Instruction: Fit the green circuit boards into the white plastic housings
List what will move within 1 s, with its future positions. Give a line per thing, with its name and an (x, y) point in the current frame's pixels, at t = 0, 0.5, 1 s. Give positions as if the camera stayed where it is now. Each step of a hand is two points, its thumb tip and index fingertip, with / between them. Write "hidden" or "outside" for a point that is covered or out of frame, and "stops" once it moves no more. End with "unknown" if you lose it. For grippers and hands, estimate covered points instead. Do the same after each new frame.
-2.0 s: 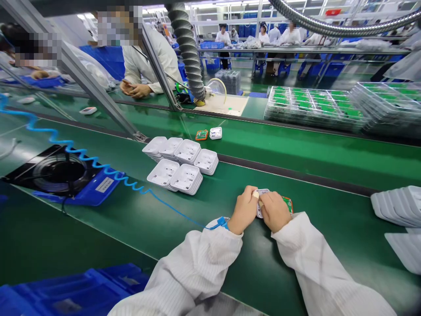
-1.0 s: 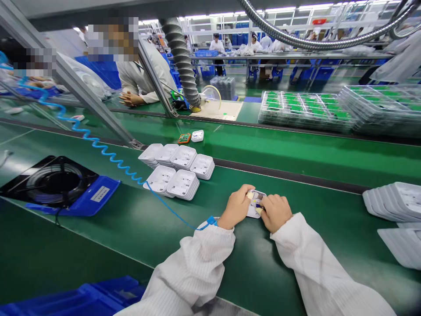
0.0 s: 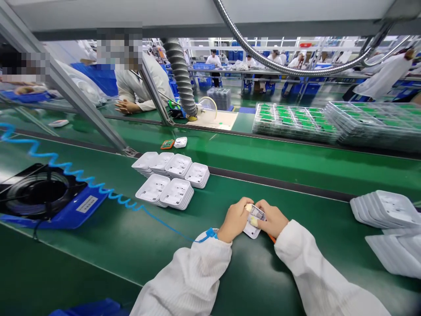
white plastic housing: (254, 222) (292, 160) (292, 160)
green circuit board with orange rim: (272, 237) (273, 159) (273, 159)
left hand: (247, 205)/(253, 202) (247, 202)/(250, 200) (263, 221)/(269, 204)
right hand: (255, 222)/(255, 212) (288, 175)/(289, 167) (277, 203)/(246, 198)

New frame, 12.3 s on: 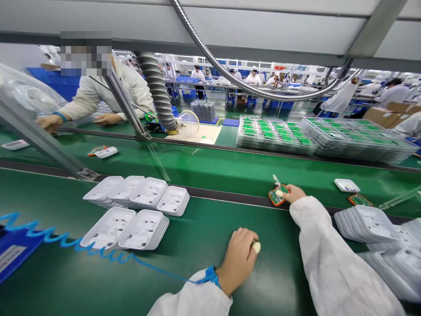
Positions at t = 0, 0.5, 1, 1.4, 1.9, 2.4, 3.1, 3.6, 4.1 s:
green circuit board with orange rim: (278, 196) (254, 285) (259, 284) (259, 281) (259, 282) (246, 271) (248, 273) (239, 262) (237, 261)
left hand: (254, 245)/(257, 245) (240, 232)/(244, 232) (259, 246)/(256, 243) (253, 246)/(255, 246) (256, 247)/(258, 247) (244, 249)/(246, 244) (242, 248)/(247, 251) (226, 229)/(226, 222) (146, 223)/(149, 216)
right hand: (276, 194)/(283, 195) (262, 223)/(261, 225) (249, 223)/(245, 220) (249, 223)/(246, 221) (249, 225)/(247, 223) (259, 241)/(254, 241) (255, 246)/(250, 246) (251, 227)/(249, 218) (236, 226)/(236, 226)

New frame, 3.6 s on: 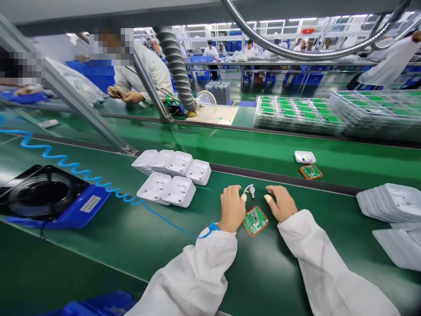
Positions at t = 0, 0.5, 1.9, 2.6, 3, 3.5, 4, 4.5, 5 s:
green circuit board with orange rim: (255, 221) (253, 221) (266, 228) (263, 229) (263, 228) (267, 224) (265, 233) (266, 230) (268, 222)
white plastic housing: (178, 190) (178, 188) (246, 211) (247, 210) (249, 211) (245, 208) (252, 214) (254, 216) (252, 212)
left hand: (243, 196)/(244, 190) (180, 183)/(181, 178) (245, 198)/(248, 200) (244, 200)/(245, 204) (244, 201)/(246, 205) (234, 193)/(232, 198) (244, 203)/(250, 197) (249, 205)/(251, 201) (246, 203)/(250, 198)
right hand: (267, 196)/(264, 189) (252, 195)/(252, 195) (264, 205)/(260, 202) (263, 205)/(255, 202) (262, 205)/(255, 200) (267, 201)/(260, 197) (266, 206)/(258, 203) (263, 207)/(257, 203) (264, 203)/(261, 199)

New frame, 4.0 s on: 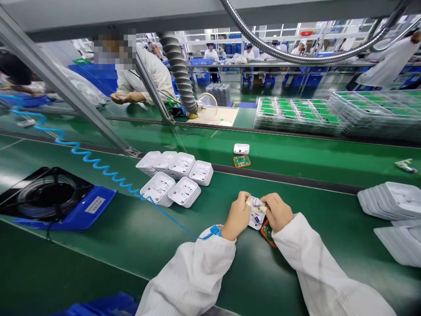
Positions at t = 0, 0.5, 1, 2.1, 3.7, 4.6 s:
green circuit board with orange rim: (268, 233) (269, 230) (270, 221) (282, 210) (282, 212) (231, 141)
white plastic housing: (255, 213) (257, 215) (255, 211) (257, 211) (264, 194) (242, 136)
green circuit board with orange rim: hidden (416, 180) (416, 180) (416, 180) (416, 180) (331, 166)
left hand: (247, 203)/(252, 197) (252, 205)/(253, 201) (249, 203)/(253, 198) (251, 203)/(255, 200) (246, 195)/(247, 187) (253, 198)/(256, 193)
right hand: (268, 206)/(261, 203) (265, 206)/(260, 203) (266, 202)/(263, 199) (259, 212)/(256, 213) (262, 191)/(264, 186) (322, 170)/(335, 167)

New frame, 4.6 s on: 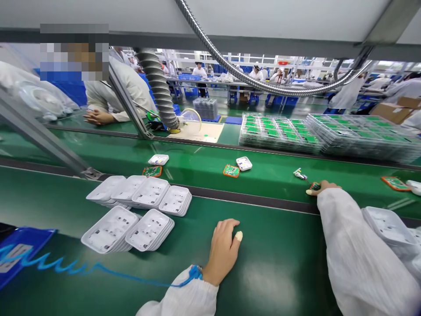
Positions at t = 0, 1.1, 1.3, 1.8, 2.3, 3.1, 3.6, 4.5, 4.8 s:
green circuit board with orange rim: (316, 187) (274, 243) (265, 277) (265, 279) (268, 277) (248, 259) (250, 261) (245, 261) (244, 257)
left hand: (237, 232)/(241, 225) (238, 236)/(242, 229) (238, 236)/(242, 230) (241, 239)/(245, 236) (260, 242)/(261, 243) (245, 236)/(250, 226) (246, 238)/(249, 237) (234, 231)/(236, 225) (226, 250)/(230, 245)
right hand: (307, 190)/(319, 186) (272, 226)/(279, 223) (277, 226)/(278, 229) (254, 218)/(255, 218) (259, 216)/(258, 216) (255, 231)/(253, 232) (257, 232)/(254, 233) (255, 226)/(250, 218) (244, 220)/(247, 219)

